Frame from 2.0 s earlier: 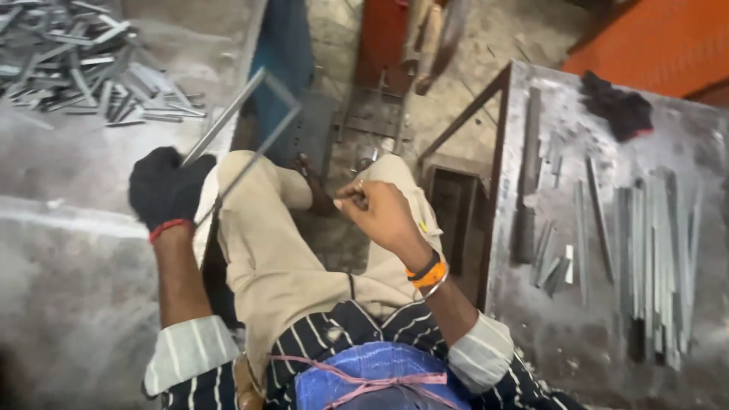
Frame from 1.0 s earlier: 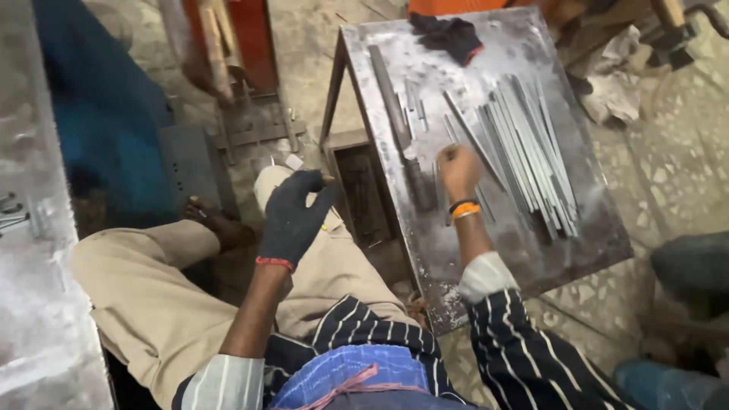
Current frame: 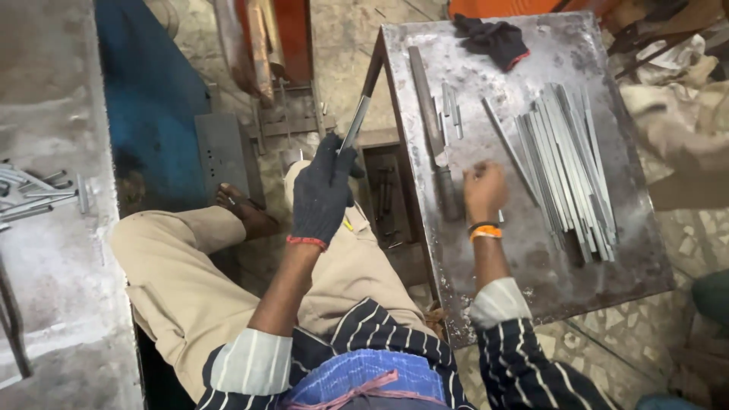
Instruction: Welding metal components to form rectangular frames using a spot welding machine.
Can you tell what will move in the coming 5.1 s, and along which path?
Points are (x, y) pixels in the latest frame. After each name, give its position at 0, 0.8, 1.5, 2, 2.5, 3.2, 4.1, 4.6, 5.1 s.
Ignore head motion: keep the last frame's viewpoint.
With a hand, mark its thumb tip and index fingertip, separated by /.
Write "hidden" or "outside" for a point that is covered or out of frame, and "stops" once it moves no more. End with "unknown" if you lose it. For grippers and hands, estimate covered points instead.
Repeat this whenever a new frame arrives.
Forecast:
metal strip frame assembly: (339, 162) (215, 217) (46, 220) outside outside (220, 190) (475, 179) (421, 180) (335, 160)
short metal strip: (481, 173) (419, 160) (289, 154) (258, 119) (267, 126) hidden hidden hidden hidden
short metal strip: hidden hidden hidden hidden hidden hidden hidden (383, 192) (227, 162)
left hand: (347, 151)/(345, 137) (278, 174)/(275, 159) (219, 178)/(222, 158) (187, 136)/(195, 131) (188, 140)/(198, 132) (223, 199)/(221, 186) (361, 202)/(355, 192) (372, 204)/(361, 179) (239, 170)/(228, 144)
right hand: (464, 169)/(473, 168) (405, 156)/(415, 141) (287, 164)/(285, 131) (253, 128)/(251, 98) (261, 131)/(263, 94) (359, 161)/(377, 119) (458, 174)/(474, 167) (403, 162)/(409, 165) (334, 152)/(331, 130)

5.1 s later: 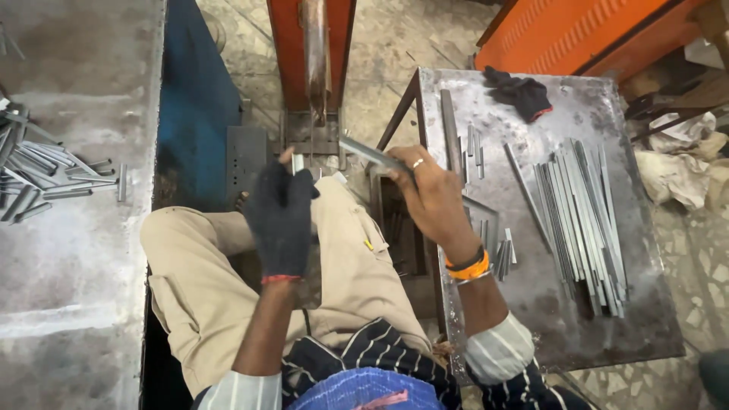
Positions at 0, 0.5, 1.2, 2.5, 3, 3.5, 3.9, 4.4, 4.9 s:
metal strip frame assembly: (419, 177) (426, 139) (431, 133) (396, 210) (403, 220) (407, 244) (414, 251) (388, 247) (311, 257)
short metal strip: (298, 169) (316, 127) (314, 130) hidden hidden hidden hidden hidden hidden
long metal strip: (527, 197) (527, 197) (527, 197) (527, 197) (527, 197) (537, 200) (568, 215) (578, 205) (408, 247)
left hand: (308, 177)/(301, 153) (320, 139)/(312, 112) (318, 134)/(312, 120) (387, 203)/(396, 195) (393, 203)/(397, 202) (405, 207)/(397, 195) (414, 211)/(406, 198) (396, 202)/(380, 173) (309, 216)/(284, 172)
right hand: (396, 170)/(397, 150) (375, 135)/(374, 114) (375, 132)/(376, 119) (444, 195)/(432, 202) (506, 212)/(508, 210) (530, 200)/(534, 200) (551, 210)/(560, 204) (557, 194)/(569, 182) (385, 224)/(390, 181)

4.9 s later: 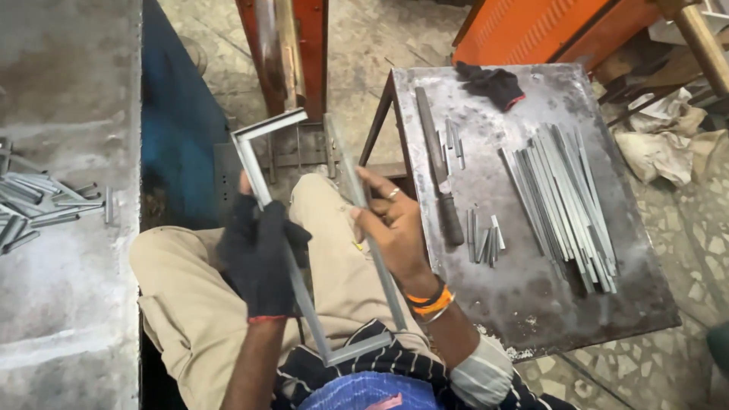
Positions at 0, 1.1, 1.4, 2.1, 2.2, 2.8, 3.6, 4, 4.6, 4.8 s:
metal strip frame assembly: (282, 245) (296, 213) (297, 199) (381, 136) (383, 135) (394, 127) (320, 190) (241, 196) (198, 198) (177, 192)
long metal strip: (364, 222) (327, 198) (330, 189) hidden hidden hidden hidden hidden hidden hidden
left hand: (277, 206)/(252, 166) (263, 183)/(242, 152) (270, 178)/(237, 145) (300, 140)/(272, 119) (303, 136)/(287, 118) (305, 135)/(294, 119) (255, 152)/(274, 146) (231, 150)/(263, 165) (184, 144)/(225, 194) (173, 137)/(213, 190)
right hand: (355, 211)/(357, 170) (321, 195)/(320, 152) (322, 185)/(321, 141) (329, 123)/(321, 106) (331, 123)/(318, 106) (337, 121)/(319, 102) (271, 181)/(251, 163) (348, 154)/(355, 125) (326, 166)/(330, 144) (316, 163)/(316, 143)

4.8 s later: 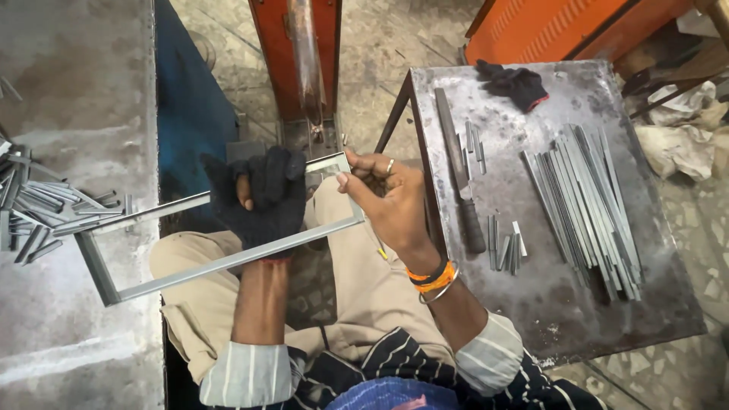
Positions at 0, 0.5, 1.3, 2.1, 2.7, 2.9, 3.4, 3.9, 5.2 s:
metal strip frame assembly: (222, 228) (191, 204) (165, 196) (59, 351) stops
metal strip frame assembly: hidden hidden hidden hidden (538, 196) (546, 196) (441, 189) (432, 182) (243, 220)
short metal strip: hidden hidden hidden hidden hidden hidden hidden (507, 188) (362, 167)
left hand: (202, 158)/(242, 209) (200, 144)/(233, 194) (199, 187)/(196, 184) (247, 212)/(240, 211) (439, 196)/(431, 193) (449, 196)/(440, 187) (452, 175)/(452, 166) (443, 172)/(442, 170) (292, 200)/(300, 185)
right hand: (344, 177)/(344, 155) (318, 150)/(321, 132) (301, 205)/(310, 202) (369, 228)/(378, 228) (540, 193)/(544, 193) (542, 192)/(545, 194) (488, 202)/(492, 202) (521, 176)/(522, 178) (353, 172)/(357, 152)

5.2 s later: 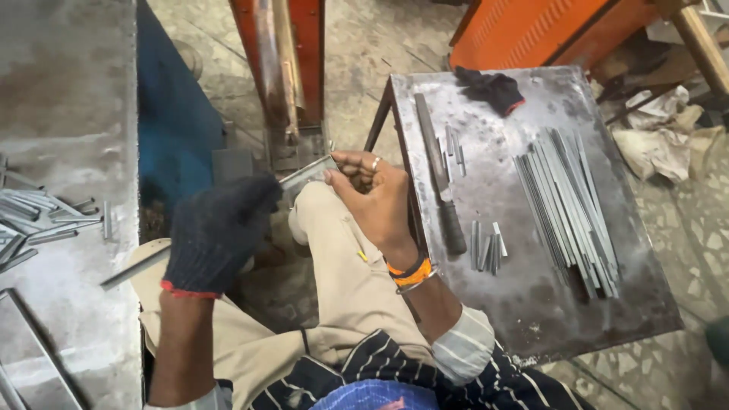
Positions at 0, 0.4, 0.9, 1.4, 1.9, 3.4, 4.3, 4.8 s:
metal strip frame assembly: (216, 222) (175, 201) (182, 202) (222, 204) (429, 219) (466, 203) (382, 145) (389, 139)
short metal strip: (337, 169) (304, 147) (306, 147) (328, 151) hidden hidden hidden hidden
short metal strip: hidden hidden hidden hidden hidden (424, 187) (276, 154) (285, 153)
left hand: (266, 201)/(274, 186) (233, 171)/(242, 163) (237, 172)/(247, 160) (256, 193)/(248, 173) (395, 225)/(398, 215) (423, 200)/(416, 183) (281, 169)/(273, 140) (288, 165)/(278, 143)
right hand: (328, 174)/(332, 154) (293, 148)/(297, 131) (297, 148)/(301, 130) (324, 162)/(338, 128) (401, 231)/(402, 199) (438, 177)/(442, 178) (318, 149)/(346, 140) (324, 147)/(346, 138)

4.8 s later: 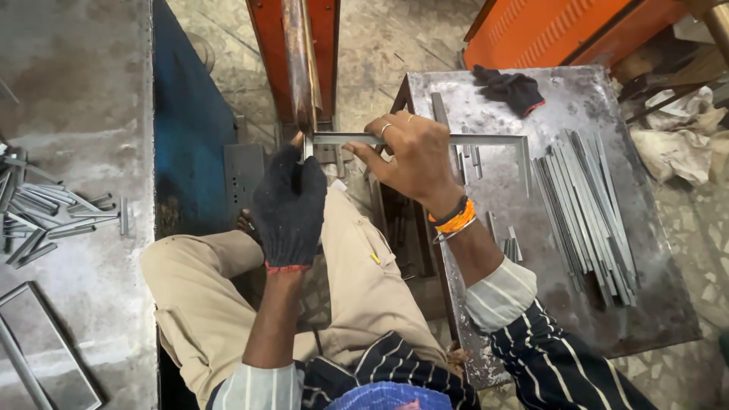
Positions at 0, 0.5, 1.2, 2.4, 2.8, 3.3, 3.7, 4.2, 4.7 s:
metal strip frame assembly: (416, 139) (426, 141) (375, 139) (406, 217) (425, 221) (427, 227) (399, 237) (327, 273) (304, 267)
long metal strip: hidden hidden hidden hidden (535, 204) (542, 196) (529, 172) (428, 228) (366, 236)
left hand: (311, 162)/(302, 139) (320, 168)/(309, 155) (343, 204)/(346, 219) (405, 205)/(412, 203) (422, 206)/(428, 206) (423, 210)/(429, 209) (402, 205)/(392, 181) (326, 236)/(297, 195) (297, 230)/(268, 189)
right hand: (348, 146)/(371, 136) (351, 149)/(375, 143) (405, 143)/(406, 145) (532, 209)/(539, 208) (534, 198)/(539, 196) (538, 181)/(538, 184) (528, 169)/(540, 151) (417, 205)/(427, 172) (348, 223)/(354, 176)

